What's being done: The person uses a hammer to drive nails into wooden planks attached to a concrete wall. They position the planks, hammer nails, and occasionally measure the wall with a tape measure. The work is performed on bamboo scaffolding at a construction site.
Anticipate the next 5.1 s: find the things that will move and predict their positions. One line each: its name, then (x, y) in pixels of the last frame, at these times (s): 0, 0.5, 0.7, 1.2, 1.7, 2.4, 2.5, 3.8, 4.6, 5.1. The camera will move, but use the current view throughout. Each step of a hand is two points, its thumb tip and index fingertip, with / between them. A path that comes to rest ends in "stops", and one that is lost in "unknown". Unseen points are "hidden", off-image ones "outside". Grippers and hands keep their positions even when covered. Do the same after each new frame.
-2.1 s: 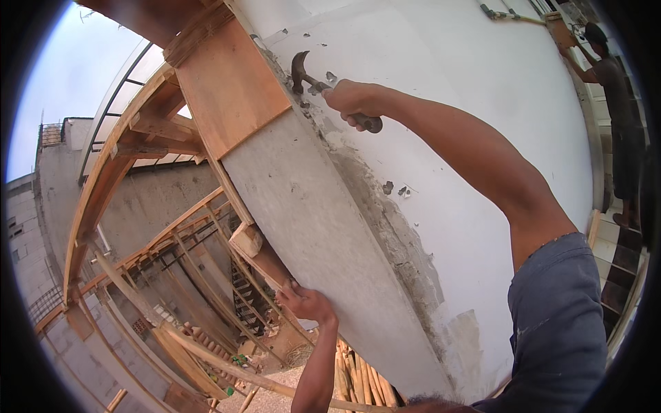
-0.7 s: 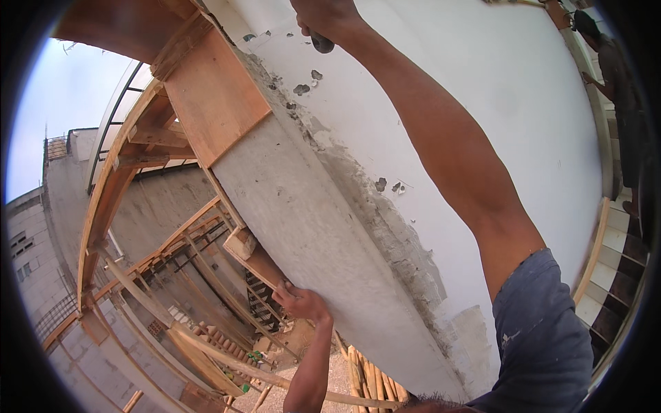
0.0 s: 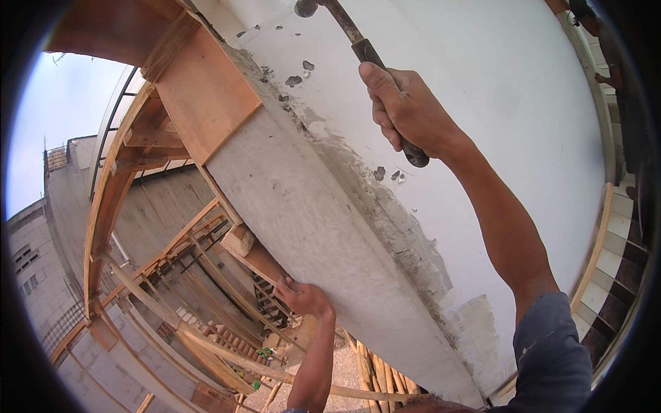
claw hammer: (367, 57) (391, 338) (385, 348) (398, 353) (438, 332) outside outside (439, 311) (425, 302) (425, 302)
plywood panel with timber batten: (258, 258) (254, 259) (253, 265) (249, 325) (315, 284) (333, 284) (334, 284) (346, 256) (340, 231) (333, 238)
steel nail: hidden hidden (274, 289) (242, 364) (295, 311) (302, 299) (302, 299) (305, 276) (309, 281) (341, 266)
left hand: (286, 281)/(284, 277) (282, 284)/(280, 279) (274, 290)/(272, 286) (242, 359)/(249, 359) (298, 314)/(305, 313) (308, 298)/(315, 298) (308, 297)/(315, 297) (314, 279)/(323, 279) (318, 290)/(319, 279) (351, 270)/(354, 265)
right hand: (365, 68)/(388, 111) (387, 360)/(392, 353) (388, 364)/(395, 356) (391, 364)/(396, 359) (406, 344)/(414, 349) unknown

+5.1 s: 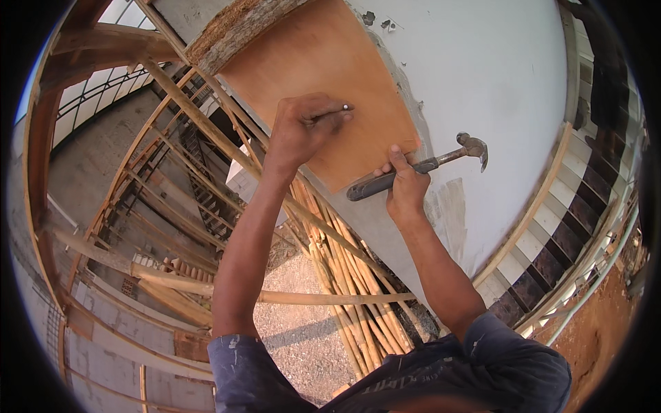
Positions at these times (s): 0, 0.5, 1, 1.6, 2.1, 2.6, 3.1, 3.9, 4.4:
claw hammer: (429, 165) (461, 152) (454, 177) (451, 185) (471, 205) (444, 172) (447, 166) (406, 128) (409, 124)
plywood panel with timber batten: (315, 83) (317, 83) (321, 87) (326, 91) (324, 89) (316, 83) (313, 81) (316, 88) (330, 62)
steel nail: (336, 109) (343, 118) (349, 123) (356, 132) (357, 129) (356, 131) (356, 131) (359, 128) (360, 126)
left hand: (347, 116)/(349, 110) (346, 122)/(352, 115) (350, 129)/(355, 119) (350, 133)/(358, 123) (353, 133)/(358, 123) (332, 120)/(353, 103) (326, 113)/(348, 77) (324, 208)/(328, 194) (416, 374)/(417, 375)
right hand: (394, 146)/(393, 145) (447, 178)/(440, 178) (445, 210)/(433, 210) (437, 217)/(429, 214) (434, 223)/(438, 217) (444, 196)/(436, 213) (440, 191)/(437, 214) (365, 150)/(386, 148) (370, 142)/(394, 139)

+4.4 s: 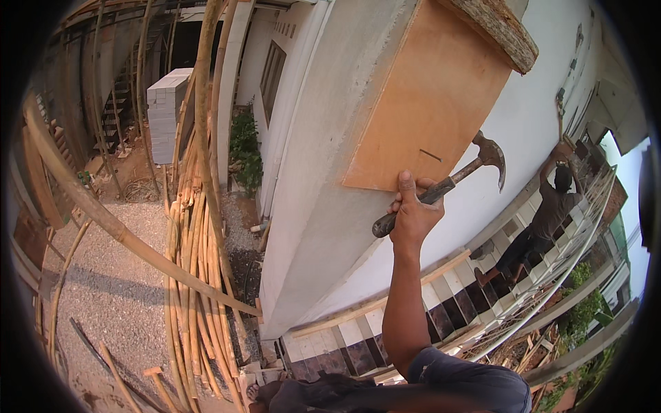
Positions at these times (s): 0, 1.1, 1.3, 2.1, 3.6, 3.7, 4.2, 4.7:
claw hammer: (448, 184) (444, 187) (444, 188) (443, 185) (436, 181) stops
plywood panel with timber batten: (439, 88) (446, 107) (445, 114) (428, 129) (411, 79) stops
steel nail: (431, 156) (442, 150) (442, 150) (435, 153) (429, 159) stops
left hand: (258, 397)/(257, 398) (277, 409)/(276, 410) (273, 408)/(271, 409) (257, 400)/(257, 400) (311, 347)/(308, 346) (310, 349)/(307, 349) (307, 359)/(303, 360) (305, 367)/(300, 369)
right hand: (405, 170)/(416, 182) (429, 163)/(426, 175) (428, 166)/(426, 177) (419, 170)/(417, 182) (395, 175)/(407, 192) (396, 176)/(408, 192) (393, 176)/(404, 192) (394, 177)/(403, 195)

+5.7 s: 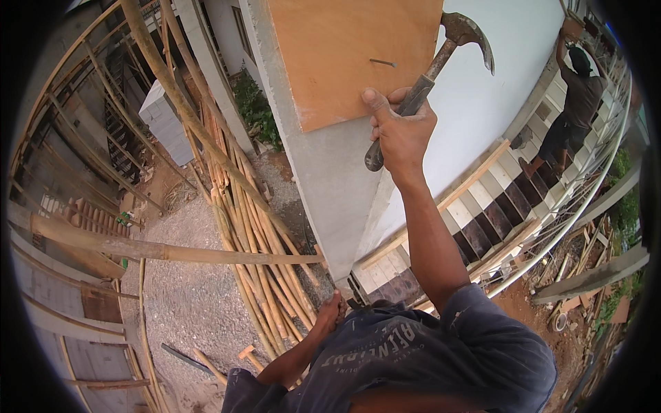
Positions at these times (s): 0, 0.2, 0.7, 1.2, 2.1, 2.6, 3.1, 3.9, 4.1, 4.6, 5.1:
claw hammer: (426, 83) (427, 83) (424, 86) (415, 85) (418, 86) (420, 84) (434, 98) (470, 92) (488, 83) (501, 59) (524, 58)
plywood panel with timber batten: (356, 41) (353, 20) outside outside outside outside outside outside outside outside outside
left hand: (337, 290)/(340, 306) (332, 292)/(334, 306) (338, 295)/(341, 304) (346, 303)/(345, 312) (310, 271)/(309, 279) (457, 3)/outside outside outside outside outside outside
right hand: (365, 87)/(390, 102) (365, 90)/(390, 102) (364, 92)/(387, 105) (362, 94)/(385, 108) (362, 94)/(384, 109) (364, 91)/(392, 104) (398, 96)/(395, 112) (474, 106)/(432, 103) (502, 99)/(452, 79) (516, 81)/(474, 76) (530, 76)/(488, 73)

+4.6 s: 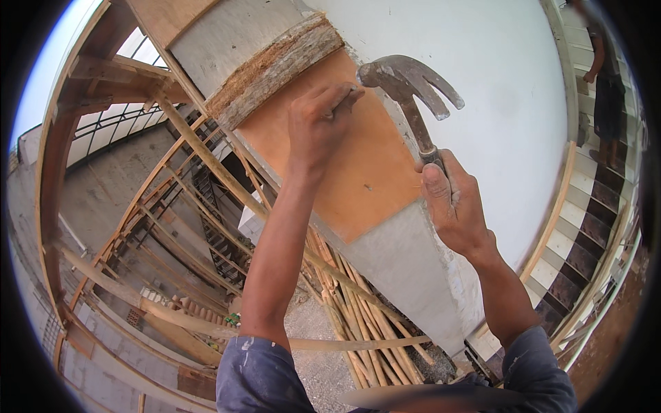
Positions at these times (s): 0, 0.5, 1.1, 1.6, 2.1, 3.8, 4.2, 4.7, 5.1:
claw hammer: (424, 145) (434, 133) (448, 121) (444, 117) (391, 76) (396, 181) (396, 175) (389, 159) (356, 156)
plywood panel with timber batten: (328, 139) (324, 138) (329, 135) (328, 138) (318, 140) (332, 153) (333, 150) (328, 153) (327, 152)
steel nail: (348, 93) (337, 82) (348, 82) (348, 88) stops
steel nail: hidden hidden hidden (334, 106) (339, 108) (254, 142) (261, 139) (278, 136) (277, 134)
left hand: (352, 96)/(353, 90) (347, 81)/(344, 81) (350, 82)/(347, 81) (328, 78)/(332, 71) (329, 94)/(334, 81) (262, 139)/(263, 135) (278, 132)/(277, 126) (283, 140)/(282, 125) (283, 140)/(280, 124)
right hand: (431, 162)/(421, 167) (430, 155)/(423, 162) (456, 138)/(447, 164) (409, 142)/(419, 158) (343, 110)/(347, 111) (390, 197)/(410, 207) (387, 192)/(409, 202) (384, 186)/(392, 190) (350, 189)/(369, 190)

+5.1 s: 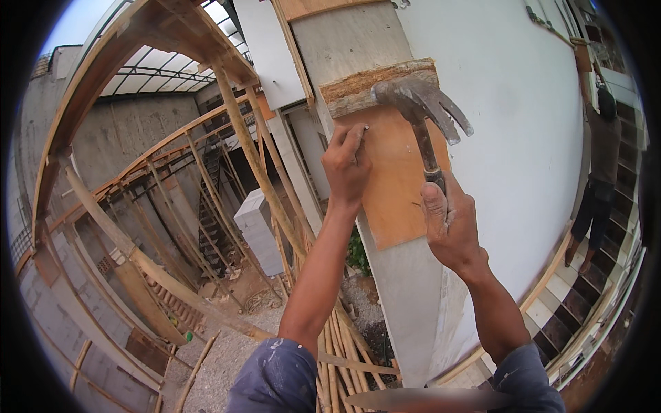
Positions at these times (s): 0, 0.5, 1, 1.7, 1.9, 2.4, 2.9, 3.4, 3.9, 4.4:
claw hammer: (431, 165) (413, 175) (441, 195) (435, 195) (435, 197) (430, 197) (413, 203) (420, 237) (501, 173) (497, 74)
plywood panel with timber batten: (393, 160) (392, 160) (391, 160) (383, 154) (383, 155) (382, 151) (387, 146) (417, 126) (461, 62) (434, 5)
steel nail: (415, 203) (415, 203) (415, 203) (415, 203) (415, 203) (415, 203) (415, 203) (455, 167) (508, 99) (470, 27)
steel nail: (428, 117) (428, 117) (428, 117) (428, 117) (428, 117) (428, 117) (428, 117) (445, 73) (475, 19) outside
steel nail: (365, 131) (359, 134) (364, 130) (363, 129) (363, 129) (363, 129) (363, 129) (376, 89) (437, 11) hidden
left hand: (358, 139)/(363, 125) (359, 135)/(360, 125) (361, 135)/(358, 129) (381, 373)/(383, 375) (375, 377)/(376, 380) (314, 130)/(302, 130) (362, 109)/(325, 89) (384, 66)/(341, 41) outside outside
right hand: (424, 186)/(428, 194) (414, 194)/(422, 198) (438, 209)/(445, 217) (431, 212)/(441, 219) (429, 211)/(438, 218) (426, 213)/(436, 220) (409, 220)/(419, 218) (417, 243)/(438, 220) (478, 166)/(495, 151) (459, 63)/(462, 73)

